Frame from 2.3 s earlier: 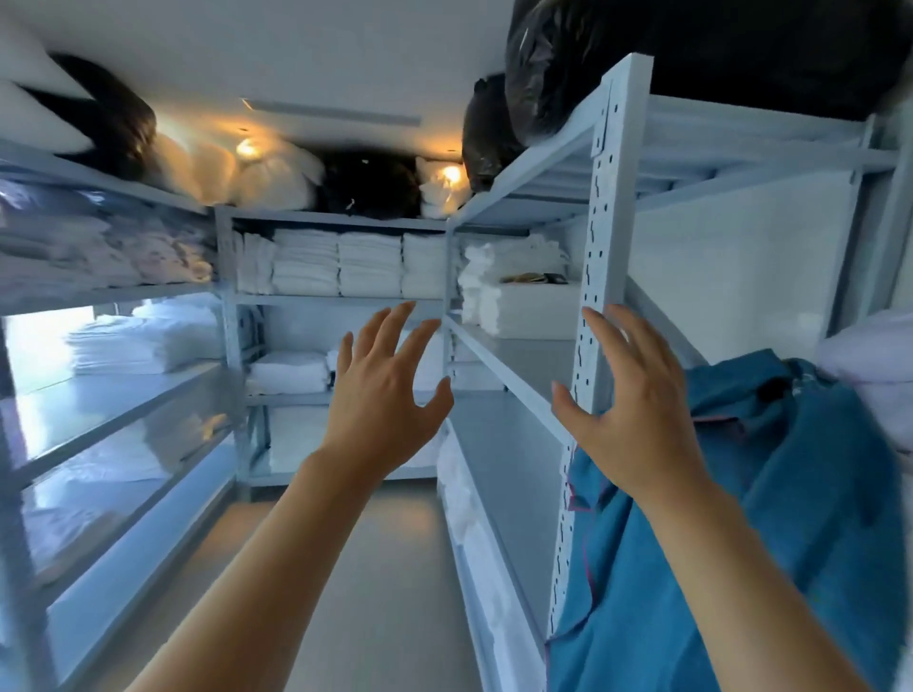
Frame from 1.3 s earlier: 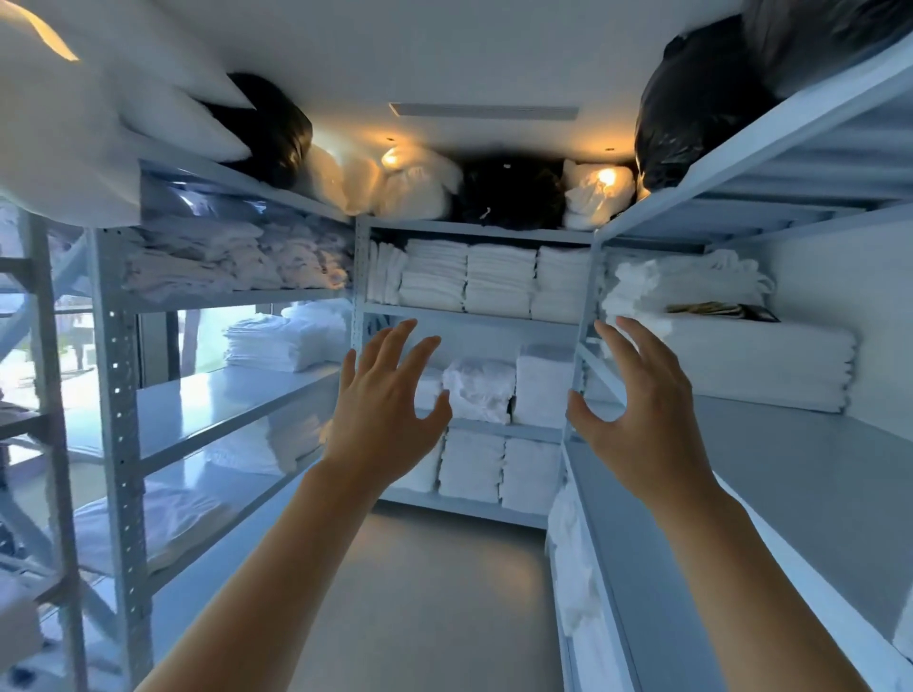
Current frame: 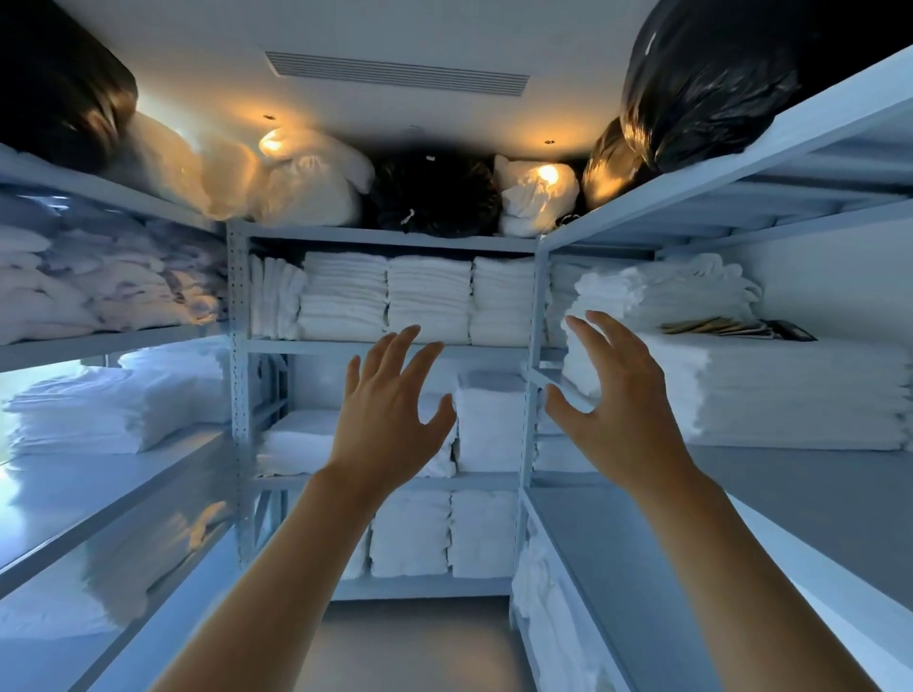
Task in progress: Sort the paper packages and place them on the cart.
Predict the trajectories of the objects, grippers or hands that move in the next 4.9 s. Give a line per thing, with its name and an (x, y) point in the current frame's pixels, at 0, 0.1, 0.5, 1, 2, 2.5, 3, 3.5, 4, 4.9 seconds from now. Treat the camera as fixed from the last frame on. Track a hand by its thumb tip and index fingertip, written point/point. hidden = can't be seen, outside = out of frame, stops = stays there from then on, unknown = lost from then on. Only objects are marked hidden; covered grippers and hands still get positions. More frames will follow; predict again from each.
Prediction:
left hand: (449, 398)/(436, 345) (453, 391)/(441, 343) (497, 366)/(490, 330) (563, 327)/(556, 300) (650, 325)/(651, 304) (670, 326)/(678, 309) (677, 315)/(685, 298) (698, 321)/(710, 302) (688, 331)/(703, 317) (688, 328)/(693, 316)
right hand: (551, 384)/(570, 322) (549, 375)/(567, 318) (573, 357)/(588, 313) (601, 318)/(614, 286) (676, 328)/(694, 301) (698, 329)/(717, 303) (706, 322)/(717, 296) (707, 321)/(715, 293) (725, 321)/(711, 306) (725, 326)/(714, 323)

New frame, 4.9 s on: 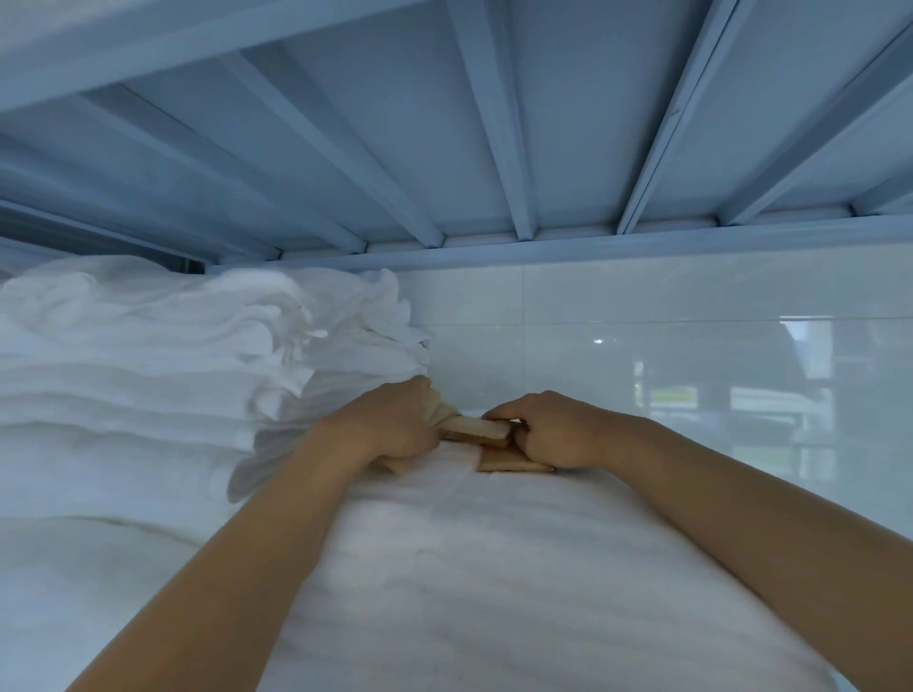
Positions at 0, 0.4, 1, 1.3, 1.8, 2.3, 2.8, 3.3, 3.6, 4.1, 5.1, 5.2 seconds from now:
bunch of brown paper packets: (432, 417) (419, 375) (486, 418) (486, 415) (485, 412) (513, 415) (515, 407) (513, 377) (538, 392) (866, 407) hidden hidden
dark red sachet: hidden hidden hidden hidden hidden hidden hidden (526, 334) (553, 336) outside hidden hidden
left hand: (433, 441)/(425, 409) (423, 398)/(420, 353) (533, 442)/(489, 398) (518, 434)/(484, 393) (533, 429)/(481, 379) (541, 464)/(507, 381) (567, 459)/(513, 364) (531, 447)/(503, 333) (548, 465)/(538, 331) (899, 537)/(905, 298) unknown
right hand: (523, 430)/(480, 422) (516, 434)/(478, 421) (577, 372)/(542, 371) (545, 395)/(582, 388) (516, 422)/(559, 410) (530, 427)/(553, 426) (503, 412)/(503, 410) (504, 404)/(503, 374) (549, 414)/(533, 384) outside/(912, 348) unknown

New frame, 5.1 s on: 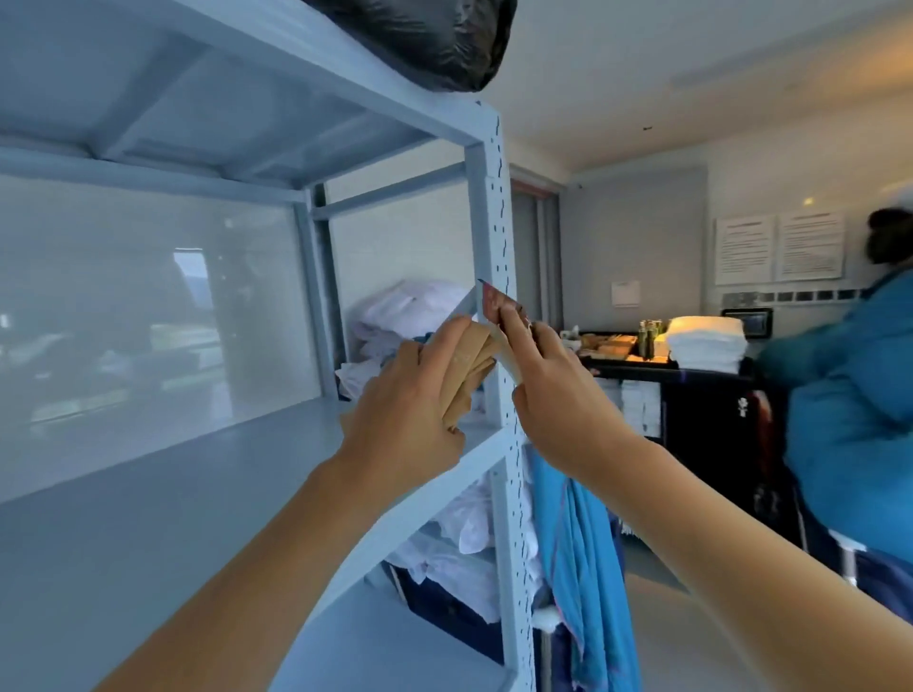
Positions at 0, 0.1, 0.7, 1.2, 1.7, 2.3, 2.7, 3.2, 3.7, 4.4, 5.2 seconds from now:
bunch of brown paper packets: (464, 368) (493, 381) (585, 444) (681, 458) (736, 430) (715, 402) (703, 389) (720, 374) (718, 363) (668, 350) (639, 345)
dark red sachet: (499, 305) (522, 323) (596, 410) (706, 424) (773, 397) (740, 372) (722, 361) (743, 346) (739, 337) (675, 329) (647, 325)
left hand: (444, 426)/(468, 317) (478, 427)/(499, 330) (574, 487)/(580, 404) (674, 493)/(678, 424) (730, 463)/(732, 403) (712, 426)/(711, 381) (700, 408)/(700, 371) (718, 393)/(717, 359) (717, 379)/(714, 349) (669, 364)/(665, 338) (642, 357)/(635, 334)
right hand: (523, 388)/(507, 306) (550, 400)/(533, 322) (642, 468)/(623, 406) (735, 483)/(718, 430) (791, 453)/(770, 409) (762, 419)/(742, 388) (743, 401)/(726, 375) (756, 385)/(739, 359) (742, 371)/(732, 351) (687, 357)/(678, 341) (652, 350)/(645, 335)

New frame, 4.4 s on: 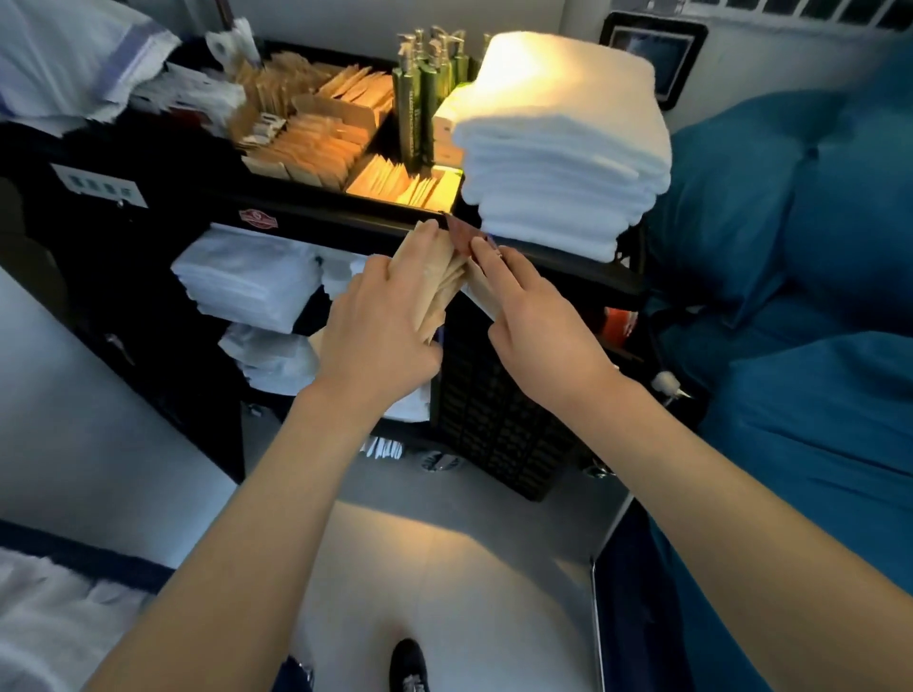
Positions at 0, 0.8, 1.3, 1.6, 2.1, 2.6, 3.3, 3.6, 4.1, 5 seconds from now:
bunch of brown paper packets: (438, 280) (367, 196) (297, 141) (251, 125) (216, 118) (260, 192) (231, 198) (214, 178) (186, 180) (222, 197)
dark red sachet: (464, 235) (373, 104) (319, 50) (254, 38) (159, 7) (160, 16) (158, 36) (158, 36) (193, 60) (89, 25)
white sachet with red stripe: hidden hidden hidden hidden hidden (237, 114) (229, 147) (234, 137) (240, 142) hidden
single brown paper packet: hidden hidden hidden hidden (229, 87) (235, 93) (228, 132) (224, 149) hidden hidden
left hand: (433, 344)/(430, 219) (373, 228)/(352, 128) (313, 166)/(286, 73) (260, 150)/(233, 60) (200, 128)/(187, 52) (207, 166)/(242, 142) (210, 154)/(211, 143) (202, 131)/(187, 111) (223, 124)/(230, 136) (140, 129)/(147, 125)
right hand: (504, 320)/(482, 237) (411, 202)/(389, 135) (340, 143)/(319, 83) (291, 131)/(267, 72) (237, 97)/(213, 50) (240, 99)/(229, 73) (225, 151)/(212, 134) (225, 147)/(223, 117) (241, 131)/(238, 113) (163, 89)/(164, 97)

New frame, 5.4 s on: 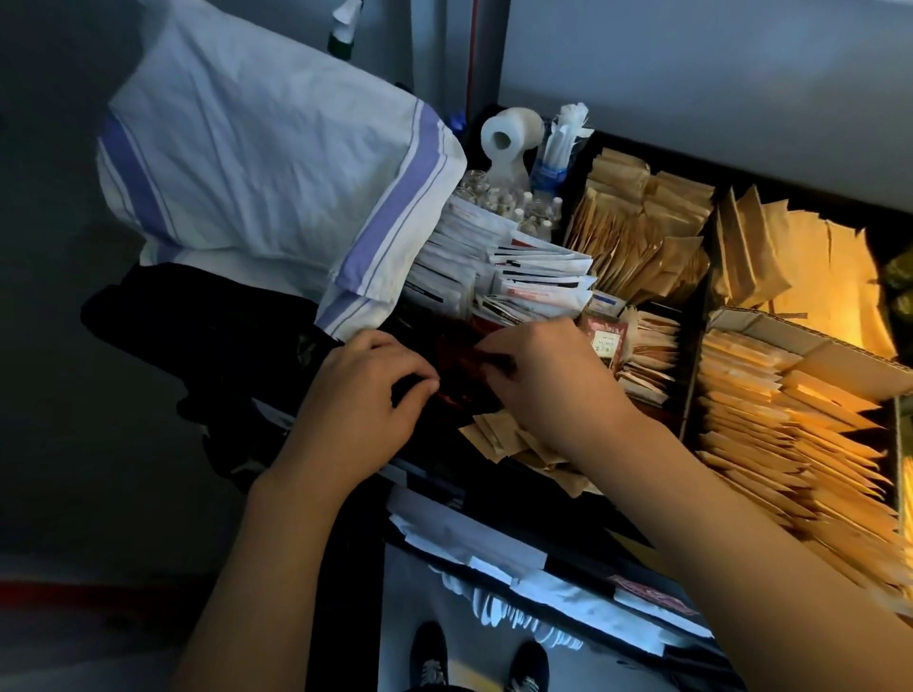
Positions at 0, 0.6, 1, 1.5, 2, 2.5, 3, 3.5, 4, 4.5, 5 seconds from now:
dark red sachet: (464, 364) (467, 374) (486, 379) hidden hidden hidden hidden hidden hidden hidden hidden
dark red sachet: (603, 341) (603, 341) (603, 341) (603, 341) (600, 354) (504, 301) (480, 350) (502, 360) stops
white sachet with red stripe: hidden hidden hidden (614, 426) (614, 426) (614, 426) (614, 426) (614, 426) (615, 424) (647, 383) (644, 257)
left hand: (432, 387)/(438, 375) (443, 362)/(457, 359) (451, 371)/(454, 363) (523, 352)/(531, 334) (575, 350)/(585, 307) (476, 309)/(479, 289) (460, 345)/(471, 337) (470, 341)/(478, 338) (579, 411)/(603, 390) (588, 361)/(606, 349) (571, 226)/(584, 202)
right hand: (495, 363)/(476, 363) (489, 376)/(479, 379) (498, 384)/(491, 378) (610, 380)/(613, 288) (621, 349)/(612, 329) (528, 310)/(504, 286) (486, 361)/(466, 344) (548, 358)/(531, 343) (628, 464)/(606, 390) (645, 405)/(629, 381) (655, 261)/(647, 243)

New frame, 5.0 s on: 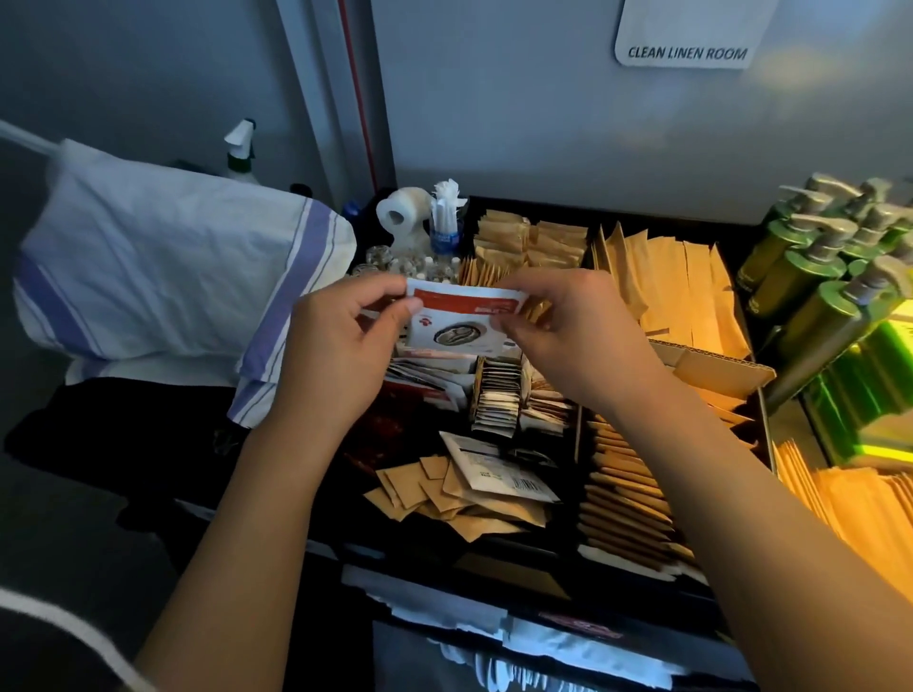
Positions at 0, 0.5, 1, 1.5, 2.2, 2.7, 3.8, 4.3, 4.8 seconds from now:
white sachet with red stripe: (461, 320) (415, 339) (417, 354) (421, 356) (433, 346) (433, 346) hidden hidden hidden
white sachet with red stripe: (498, 469) (498, 469) (498, 469) (498, 469) (487, 444) (479, 394) (432, 349) (432, 358) (446, 360)
left hand: (413, 299)/(418, 278) (386, 335)/(395, 325) (395, 358)/(413, 345) (391, 358)/(403, 340) (461, 455)/(490, 428) (444, 373)/(460, 353) (405, 347)/(415, 334) (408, 352)/(422, 346) (416, 360)/(428, 347)
right hand: (497, 314)/(488, 300) (453, 336)/(447, 337) (460, 356)/(448, 362) (477, 368)/(469, 362) (504, 457)/(495, 442) (508, 389)/(497, 384) (459, 349)/(447, 348) (464, 354)/(441, 354) (528, 428)/(526, 404)

